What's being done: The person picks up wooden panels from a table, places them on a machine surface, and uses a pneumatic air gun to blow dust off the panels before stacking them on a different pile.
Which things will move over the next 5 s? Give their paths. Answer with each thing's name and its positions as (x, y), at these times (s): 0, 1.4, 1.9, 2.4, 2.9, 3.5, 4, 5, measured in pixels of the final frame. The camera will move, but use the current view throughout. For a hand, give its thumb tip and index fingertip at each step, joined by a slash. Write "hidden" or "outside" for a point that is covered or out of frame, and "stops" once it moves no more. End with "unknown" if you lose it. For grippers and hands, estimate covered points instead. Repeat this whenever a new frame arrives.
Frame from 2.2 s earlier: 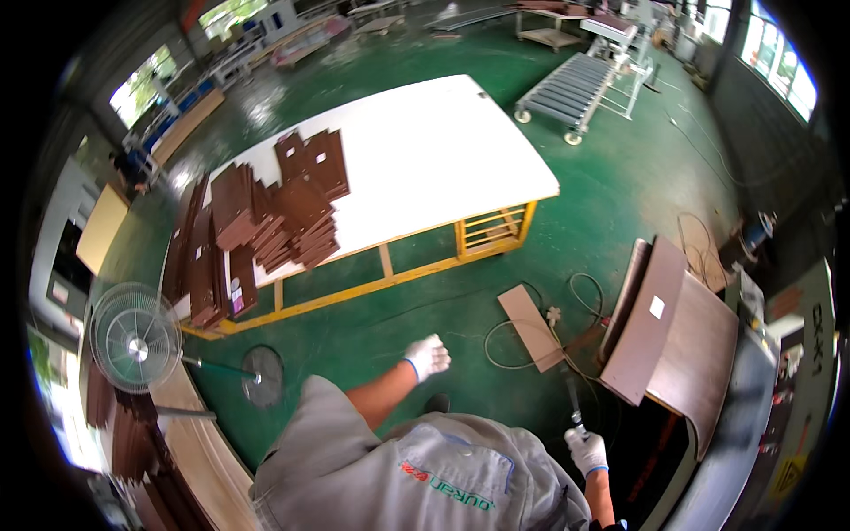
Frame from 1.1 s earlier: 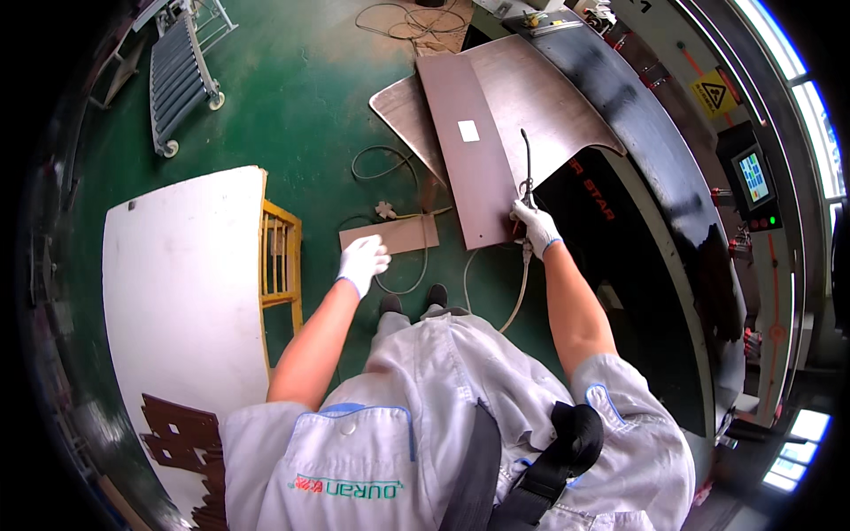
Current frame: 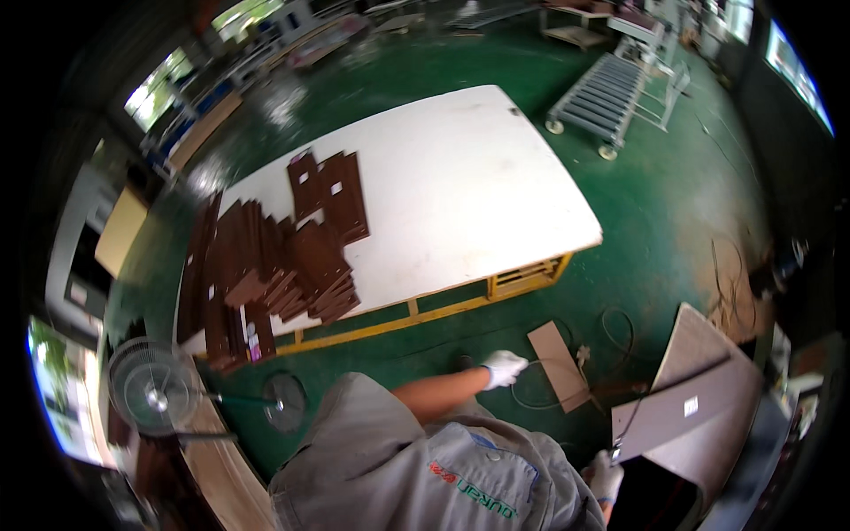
pneumatic air gun: (616, 449) (486, 243) (511, 321) (578, 463) outside (685, 530) (708, 507) (752, 510)
brown panel with half-round sticker: (343, 195) (424, 207) (481, 272) (597, 374) (688, 519) (719, 511) (726, 498) (747, 484)
brown panel with white label: (304, 185) (430, 190) (495, 236) (615, 363) (699, 478) (737, 468) (753, 462) (764, 449)
left hand: (527, 361)/(520, 369) (455, 250)/(421, 245) (466, 315)/(479, 324) (557, 363)/(575, 379) (668, 480)/(663, 485) (737, 447)/(745, 434) (692, 473)/(712, 461) (721, 451)/(735, 445)
right hand: (602, 451)/(597, 464) (480, 252)/(489, 265) (498, 332)/(498, 342) (555, 465)/(556, 476) outside (677, 529)/outside (702, 510)/(702, 509) (755, 502)/(744, 505)

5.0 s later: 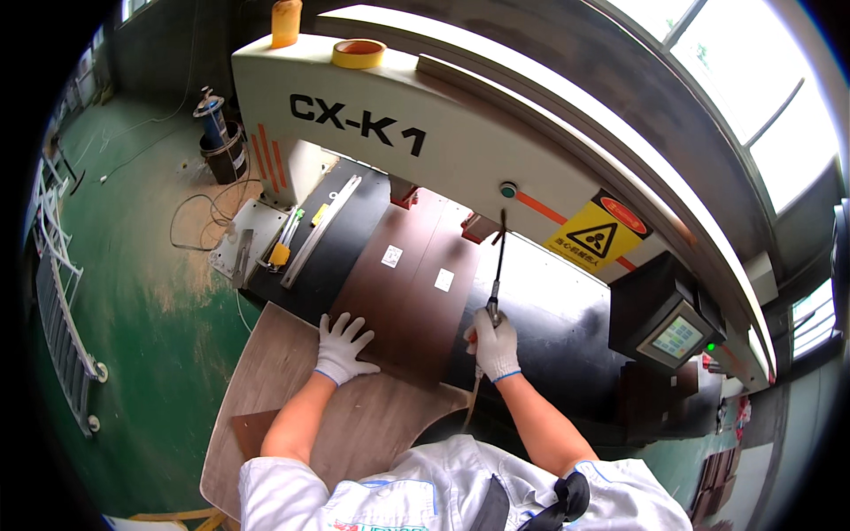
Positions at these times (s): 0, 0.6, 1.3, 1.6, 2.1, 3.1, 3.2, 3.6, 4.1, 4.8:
pneumatic air gun: (493, 305) (492, 303) (538, 413) (521, 431) (544, 377) (545, 356) (545, 356) (550, 367) (546, 367) (499, 439)
long narrow brown panel: (255, 435) (255, 435) (255, 435) (255, 435) (255, 435) (266, 470) (264, 472) (267, 481) (271, 493) (269, 491)
left hand: (375, 370)/(370, 336) (371, 368)/(367, 334) (367, 365)/(354, 330) (362, 374)/(335, 359) (373, 461)/(344, 453) (313, 486)/(280, 481) (310, 486)/(277, 481) unknown
right hand: (479, 310)/(476, 325) (479, 308)/(469, 324) (528, 420)/(528, 436) (522, 443)/(530, 442) (542, 384)/(538, 400) (543, 357)/(539, 377) (544, 356)/(539, 376) (547, 365)/(540, 386) (542, 371)/(535, 387) (503, 453)/(508, 450)

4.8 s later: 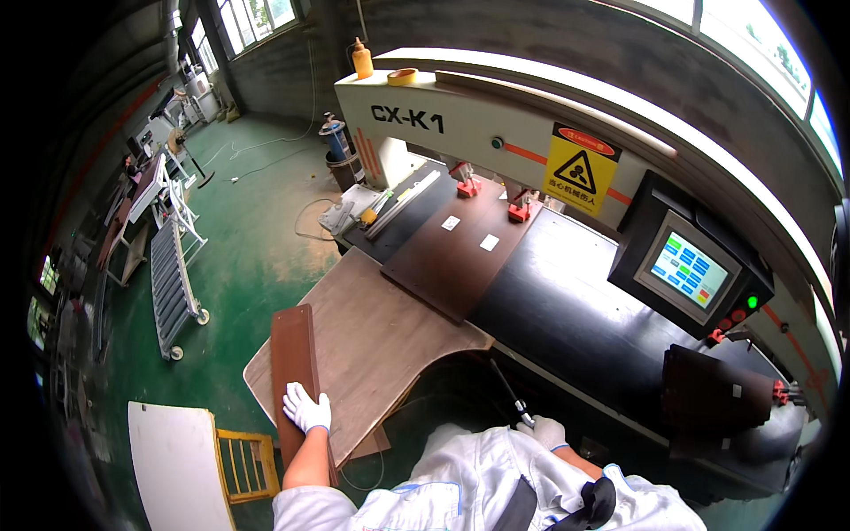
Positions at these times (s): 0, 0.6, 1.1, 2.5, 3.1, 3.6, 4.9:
pneumatic air gun: (522, 410) (540, 415) (520, 406) (555, 312) (515, 352) (505, 294) (487, 288)
long narrow brown panel: (297, 389) (290, 332) stops
brown panel with half-round sticker: (479, 255) (479, 255) (479, 255) (513, 268) (445, 267) (430, 261) (444, 235)
brown panel with white label: (442, 234) (442, 234) hidden (466, 263) (464, 340) (485, 292) (484, 257)
left hand: (324, 399)/(297, 384) (434, 297)/(409, 267) unknown
right hand: (520, 424)/(531, 429) (532, 430)/(540, 438) (520, 426)/(529, 430) (547, 327)/(553, 335) (509, 368)/(514, 382) (492, 309)/(499, 323) (478, 303)/(491, 302)

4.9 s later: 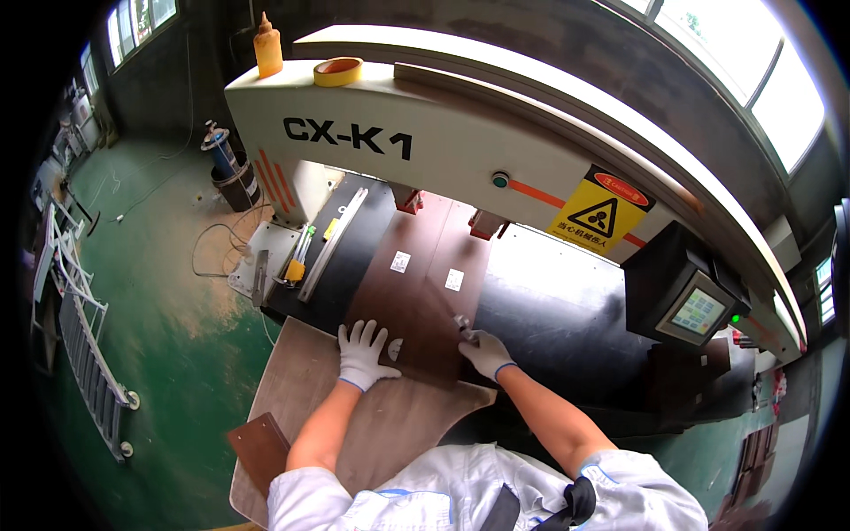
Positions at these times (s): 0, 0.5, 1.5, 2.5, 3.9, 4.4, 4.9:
pneumatic air gun: (465, 329) (497, 289) (483, 422) (555, 404) (560, 367) stops
left hand: (397, 375)/(382, 332) (394, 371)/(368, 339) (393, 367)/(359, 332) (355, 357)/(335, 340) stops
right hand: (462, 351)/(471, 342) (482, 296)/(480, 321) (491, 441)/(504, 437) (542, 410)/(544, 420) (554, 373)/(549, 387) stops

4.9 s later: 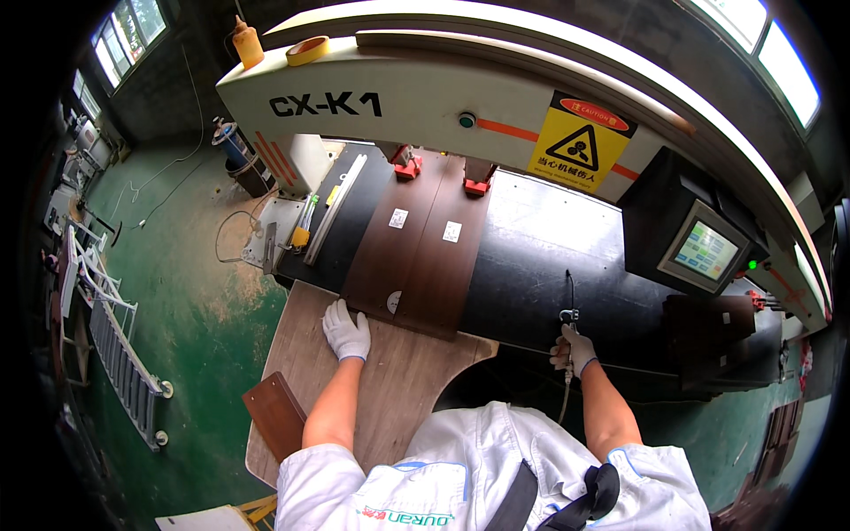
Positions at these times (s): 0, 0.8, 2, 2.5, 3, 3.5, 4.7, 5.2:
pneumatic air gun: (571, 319) (553, 373) (558, 381) (523, 309) (559, 346) (532, 387) (367, 490) outside
brown panel with half-round sticker: (394, 231) (394, 231) (397, 231) (420, 246) (473, 345) (474, 382) hidden hidden
brown panel with white label: (448, 244) (448, 244) (448, 244) (478, 254) (527, 315) (492, 349) hidden hidden
left hand: (361, 315)/(341, 300) (372, 290)/(346, 282) (405, 284)/(353, 260) (445, 307)/(386, 285) (480, 409)/(461, 404) (493, 404)/(473, 409) outside outside
right hand: (564, 326)/(560, 341) (542, 382)/(547, 391) (551, 390)/(559, 402) (524, 325)/(532, 335) (563, 357)/(561, 366) (538, 407)/(548, 408) (375, 498)/(390, 500) outside

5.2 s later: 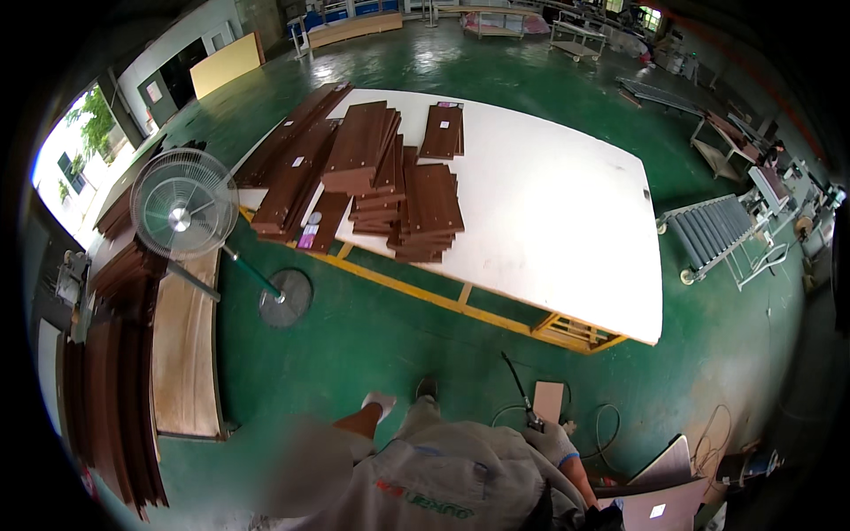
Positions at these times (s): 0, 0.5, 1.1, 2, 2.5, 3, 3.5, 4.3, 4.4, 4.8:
pneumatic air gun: (531, 417) (529, 334) (563, 339) (568, 324) (583, 286) (561, 352) (568, 392) outside outside outside
brown panel with pink sticker: (442, 130) (442, 130) (445, 124) (466, 146) (536, 213) (559, 303) (584, 348) outside outside outside
brown panel with white label: (460, 133) (460, 133) (462, 126) (484, 147) (558, 227) (545, 266) (581, 304) outside outside outside
left hand: (395, 401)/(391, 400) (473, 244)/(471, 246) (474, 163)/(463, 161) (472, 161)/(446, 156) (538, 264)/(512, 244) (507, 333)/(492, 344) (542, 344)/(542, 348) outside outside outside
right hand: (528, 432)/(530, 437) (525, 348)/(528, 357) (552, 343)/(554, 351) (557, 319)/(557, 325) (575, 288)/(574, 298) (552, 352)/(547, 365) (550, 392)/(542, 404) outside outside outside

